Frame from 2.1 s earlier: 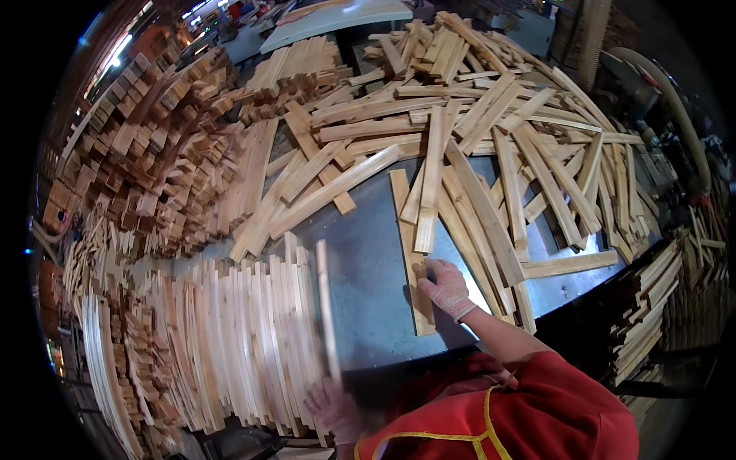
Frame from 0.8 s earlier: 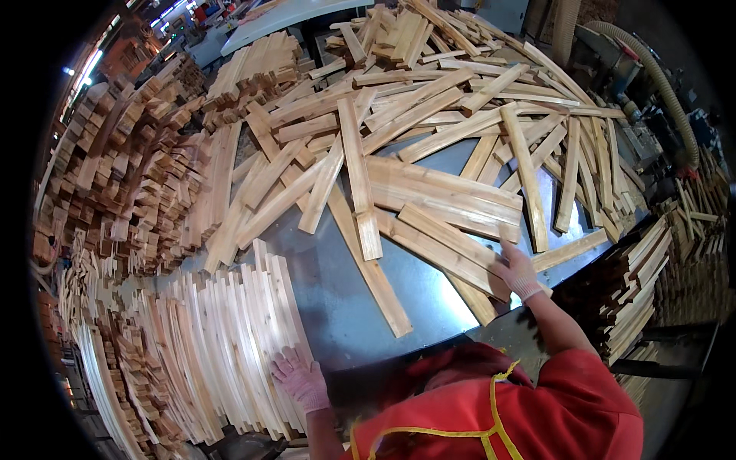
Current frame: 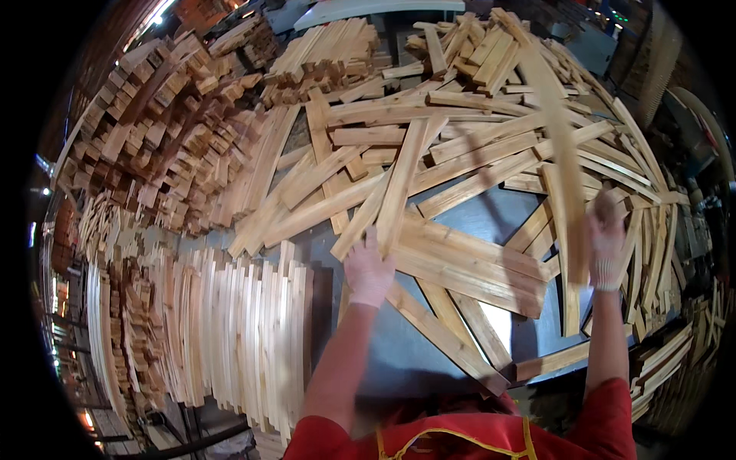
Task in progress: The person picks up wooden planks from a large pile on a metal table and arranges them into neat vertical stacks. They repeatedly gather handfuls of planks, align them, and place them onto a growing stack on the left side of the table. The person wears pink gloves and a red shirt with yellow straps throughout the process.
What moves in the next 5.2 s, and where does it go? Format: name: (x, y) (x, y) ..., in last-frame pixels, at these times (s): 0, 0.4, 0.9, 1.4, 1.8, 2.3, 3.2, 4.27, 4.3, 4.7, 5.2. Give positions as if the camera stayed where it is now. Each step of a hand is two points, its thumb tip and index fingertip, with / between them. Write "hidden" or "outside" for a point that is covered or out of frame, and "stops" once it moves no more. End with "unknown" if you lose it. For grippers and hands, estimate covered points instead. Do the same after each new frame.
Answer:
light wooden plank: (399, 186) (369, 170) (309, 326) (302, 328) hidden hidden hidden hidden hidden hidden hidden
light wooden plank: (377, 201) (390, 183) (319, 328) (312, 328) hidden hidden hidden hidden hidden hidden hidden
brown wooden plank: (558, 149) (523, 116) stops
wooden plank: (563, 359) (563, 359) (563, 359) (563, 359) (563, 359) (563, 359) (563, 359) (597, 360) (595, 355) (541, 296) (348, 332)
wide wooden plank: (471, 253) (453, 249) (393, 322) (349, 310) (319, 301) hidden hidden hidden hidden hidden hidden
wooden plank: (443, 336) (443, 336) (413, 342) (389, 346) (465, 290) (397, 326) (336, 327) (335, 330) (336, 329) hidden hidden
wooden plank: hidden hidden hidden hidden hidden hidden hidden hidden hidden (590, 283) (528, 282)
left hand: (392, 254)/(368, 228) (364, 257)/(335, 230) (334, 400)/(324, 383) (326, 386)/(301, 366) (334, 392)/(332, 389) (364, 348)/(347, 331) (371, 383)/(333, 361) (363, 387)/(348, 359) (370, 386)/(358, 358) (511, 366)/(502, 339) (352, 380)/(331, 359)
right hand: (587, 214)/(599, 197) (467, 291)/(461, 264) (411, 329)/(415, 306) (405, 343)/(403, 311) (468, 288)/(472, 260) (400, 310)/(404, 286) (367, 329)/(367, 296) (545, 357)/(546, 339) (562, 357)/(563, 338) (526, 301)/(533, 272) (545, 314)/(560, 286)

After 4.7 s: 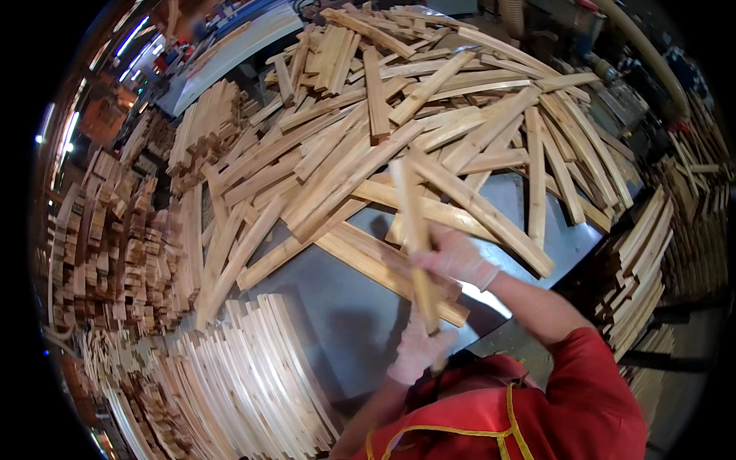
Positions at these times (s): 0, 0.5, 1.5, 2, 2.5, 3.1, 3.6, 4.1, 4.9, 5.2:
wooden plank: (416, 253) (295, 353) (308, 365) hidden hidden hidden hidden hidden hidden hidden
yellowish wooden plank: (385, 276) (385, 276) (385, 276) (385, 276) (385, 276) (385, 276) (385, 276) (369, 281) (339, 321) (338, 325)
reddish wooden plank: (385, 251) (385, 251) (385, 251) (385, 251) (385, 251) (385, 251) (385, 251) (376, 283) (355, 315) (352, 317)
wooden plank: (483, 213) (433, 241) (373, 258) (301, 335) (308, 344) hidden hidden hidden hidden hidden
wooden plank: hidden hidden hidden (344, 195) (387, 329) (424, 259) (372, 308) (326, 343) hidden hidden
wooden plank: hidden hidden hidden hidden hidden (512, 263) (438, 241) hidden hidden hidden
wooden plank: hidden hidden hidden hidden hidden hidden hidden hidden (461, 186) (485, 179)
left hand: (448, 326)/(429, 303) (330, 392)/(303, 380) (396, 349)/(374, 335) (338, 377)/(309, 368) (338, 372)/(308, 360) (379, 315)/(348, 290) (383, 377)/(372, 367) (375, 396)/(342, 381) (388, 373)/(359, 355) (389, 384)/(367, 370)
right hand: (411, 263)/(419, 231) (471, 261)/(477, 227) (414, 306)/(419, 279) (348, 205)/(334, 184) (390, 324)/(366, 314) (517, 280)/(515, 245) (450, 271)/(449, 247) (382, 315)/(380, 282) (477, 259)/(459, 240) (517, 214)/(500, 187)

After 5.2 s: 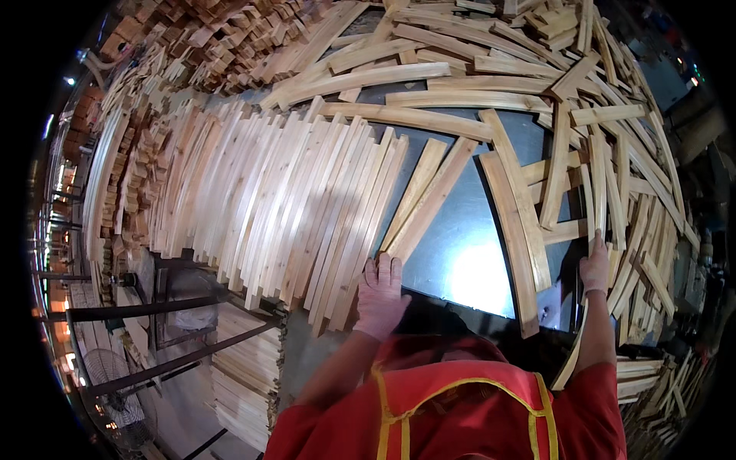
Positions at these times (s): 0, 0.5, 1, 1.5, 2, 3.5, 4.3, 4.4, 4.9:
yellowish wooden plank: (412, 198) (422, 220) (405, 212) (398, 191) (388, 202) hidden hidden hidden hidden
reddish wooden plank: (434, 201) (431, 225) (426, 208) (409, 199) (401, 203) hidden hidden hidden hidden
wooden plank: (598, 213) (468, 253) (441, 208) (413, 203) (410, 203) hidden hidden hidden hidden
pair of wooden planks: hidden hidden hidden (507, 209) (504, 210) (575, 279) (510, 248) (474, 250) (443, 231)
left hand: (399, 285)/(397, 255) (391, 307)/(389, 269) (434, 305)/(424, 271) (402, 273)/(381, 238) (389, 277)/(378, 246) (397, 281)/(400, 247) (368, 312)/(357, 289) (332, 324)/(322, 311) (310, 292)/(324, 287)
right hand: (590, 259)/(599, 229) (469, 259)/(471, 240) (423, 254)/(452, 227) (412, 251)/(404, 227) (487, 158)/(485, 127) (561, 319)/(583, 307) (506, 270)/(497, 260) (468, 273)/(462, 264) (432, 267)/(443, 240)

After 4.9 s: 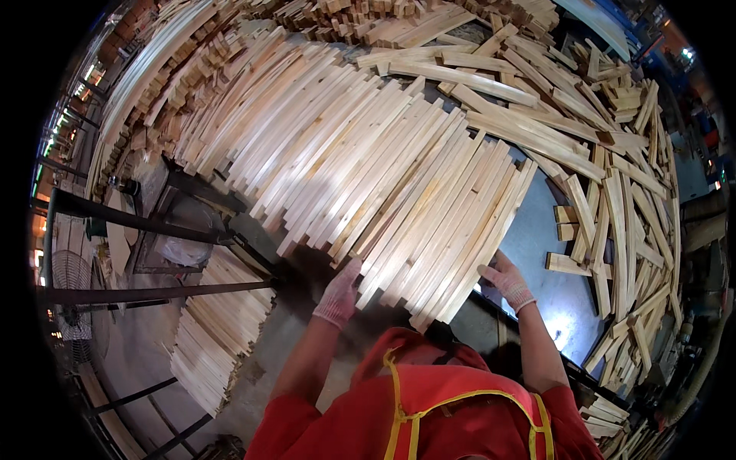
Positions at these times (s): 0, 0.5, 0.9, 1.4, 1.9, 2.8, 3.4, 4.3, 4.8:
narrow wooden plank: (403, 190) (422, 169) (434, 207) (489, 232) hidden hidden hidden hidden hidden
reddish wooden planks: hidden hidden hidden hidden hidden (371, 160) (290, 141) (282, 144) (282, 144)
bundle of wooden planks: (439, 230) (467, 217) (464, 211) (443, 228) (433, 221) (441, 204) (444, 216) (480, 236) (587, 131)
left hand: (357, 258)/(366, 258) (404, 225)/(400, 212) (438, 294)/(421, 261) (306, 226)/(297, 222) (355, 276)/(353, 274) (358, 245)/(336, 217) (275, 197)/(249, 177) (464, 227)/(433, 206) (529, 161)/(498, 97)
right hand: (480, 268)/(490, 247) (477, 211)/(467, 196) (423, 253)/(422, 240) (478, 236)/(485, 225) (474, 238)/(495, 201) (357, 182)/(383, 178) (473, 236)/(489, 226) (500, 230)/(512, 228) (599, 193)/(614, 170)

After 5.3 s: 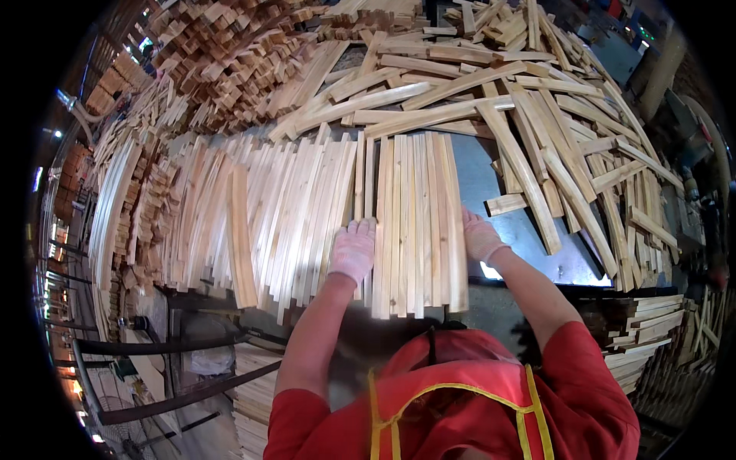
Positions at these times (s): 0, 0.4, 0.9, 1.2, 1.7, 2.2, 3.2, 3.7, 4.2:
bundle of wooden planks: (417, 224) (395, 220) (386, 225) (393, 225) (395, 247) (404, 315) (287, 406) (266, 395) (270, 393)
left hand: (369, 242)/(371, 220) (319, 313)/(307, 308) (328, 324)/(337, 321) (317, 261)/(302, 259) (361, 297)/(341, 277) (383, 364)/(352, 333) (294, 438)/(279, 433) (276, 421)/(275, 423) (275, 415)/(269, 418)
right hand: (460, 234)/(463, 210) (439, 242)/(441, 215) (449, 216)/(457, 196) (448, 197)/(462, 191) (471, 251)/(474, 245) (491, 292)/(482, 292) (315, 382)/(322, 378) (274, 362)/(280, 357) (275, 367)/(275, 354)

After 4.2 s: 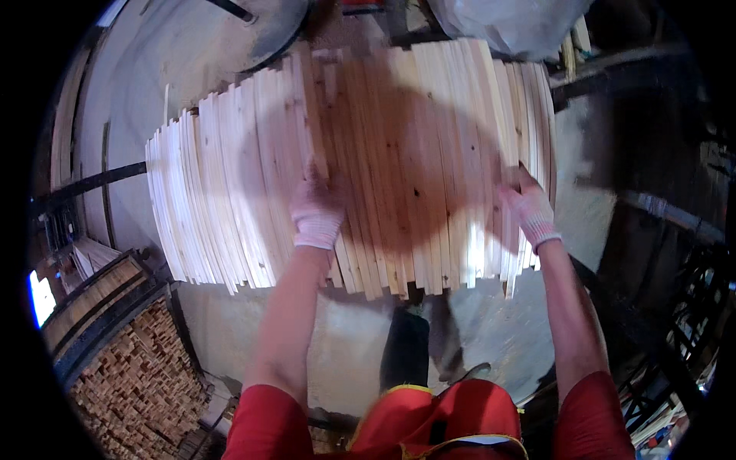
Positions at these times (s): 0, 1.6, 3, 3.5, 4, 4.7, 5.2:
wooden plank: hidden hidden (659, 407) (678, 387) (700, 355) (700, 351) hidden
wooden plank: hidden hidden (622, 450) (635, 437) (662, 391) (694, 357) hidden
long wooden plank: hidden hidden (683, 385) (683, 385) (683, 385) (683, 385) (674, 400)
brown wooden plank: hidden hidden hidden hidden (658, 421) (636, 426) (658, 410)
left hand: (334, 178)/(312, 160) (451, 419)/(448, 396) (644, 410)/(660, 395) (661, 404)/(665, 386) (669, 379)/(689, 358) (684, 361)/(695, 356) (661, 399)/(661, 387)
right hand: (499, 185)/(512, 170) (514, 429)/(526, 406) (615, 438)/(617, 441) (620, 438)/(623, 433) (665, 386)/(660, 380) (654, 412)/(649, 414) (653, 406)/(649, 401)

